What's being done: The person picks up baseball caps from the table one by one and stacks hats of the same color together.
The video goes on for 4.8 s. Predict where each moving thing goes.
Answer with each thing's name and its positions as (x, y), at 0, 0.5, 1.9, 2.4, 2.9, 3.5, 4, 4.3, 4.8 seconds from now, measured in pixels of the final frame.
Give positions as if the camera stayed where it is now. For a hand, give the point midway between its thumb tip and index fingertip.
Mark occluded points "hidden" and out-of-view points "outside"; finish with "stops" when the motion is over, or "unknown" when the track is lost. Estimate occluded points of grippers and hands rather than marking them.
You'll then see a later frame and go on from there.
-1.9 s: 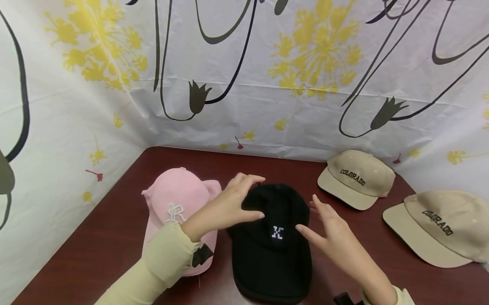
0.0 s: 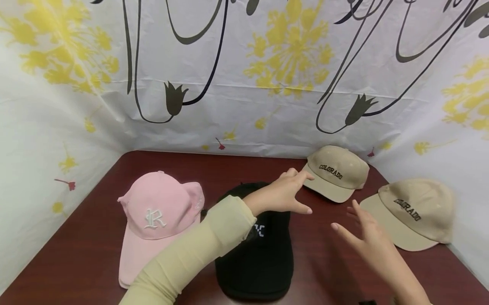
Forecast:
left hand: (318, 194) (336, 192) (342, 174) (341, 170) (335, 170) (318, 173) (314, 176) stops
right hand: (348, 210) (363, 211) (363, 187) (360, 184) (358, 180) (352, 192) (349, 191) (350, 191) (361, 187)

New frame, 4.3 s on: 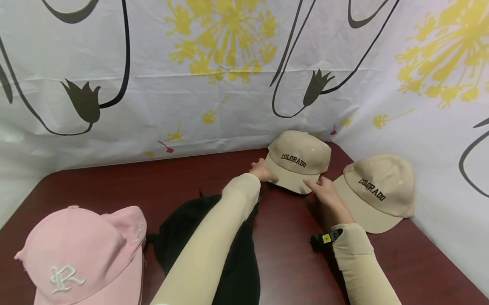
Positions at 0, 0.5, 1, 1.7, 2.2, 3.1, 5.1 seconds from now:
beige Colorado cap: (298, 161) (296, 161) (307, 156) (305, 156) (297, 154) (302, 167) (299, 236)
left hand: (274, 170) (277, 171) (283, 165) (281, 159) (272, 159) (271, 176) (277, 268)
right hand: (315, 182) (326, 176) (322, 172) (321, 171) (318, 168) (325, 181) (321, 247)

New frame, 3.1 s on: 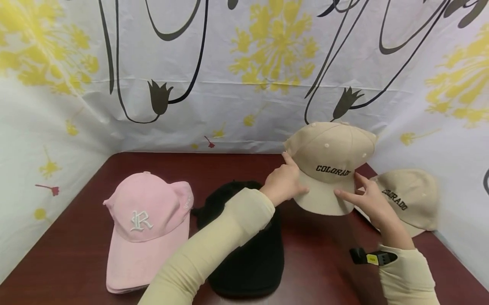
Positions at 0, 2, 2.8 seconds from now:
beige Colorado cap: (329, 165) (321, 224) (322, 224)
left hand: (302, 170) (301, 245) (304, 233)
right hand: (349, 180) (340, 239) (349, 234)

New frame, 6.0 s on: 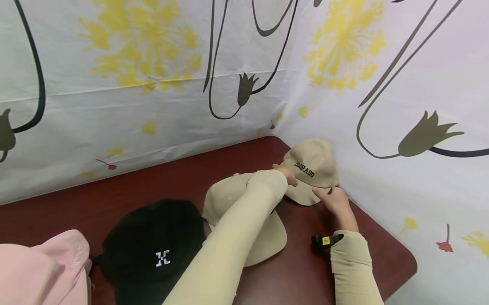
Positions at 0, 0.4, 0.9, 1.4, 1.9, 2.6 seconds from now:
left hand: (296, 180) (293, 180) (292, 177) (286, 174) (289, 174) (292, 170)
right hand: (323, 190) (324, 188) (322, 187) (329, 182) (326, 181) (325, 173)

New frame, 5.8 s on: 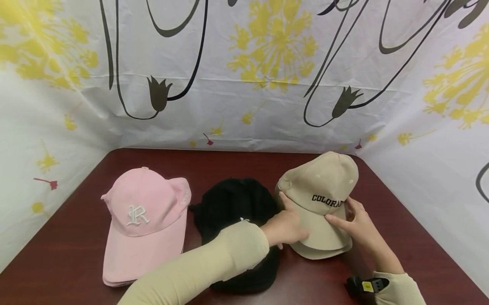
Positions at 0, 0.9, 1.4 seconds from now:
beige Colorado cap: (319, 201) (312, 210) (319, 215)
left hand: (296, 211) (295, 227) (309, 239)
right hand: (339, 202) (332, 214) (342, 221)

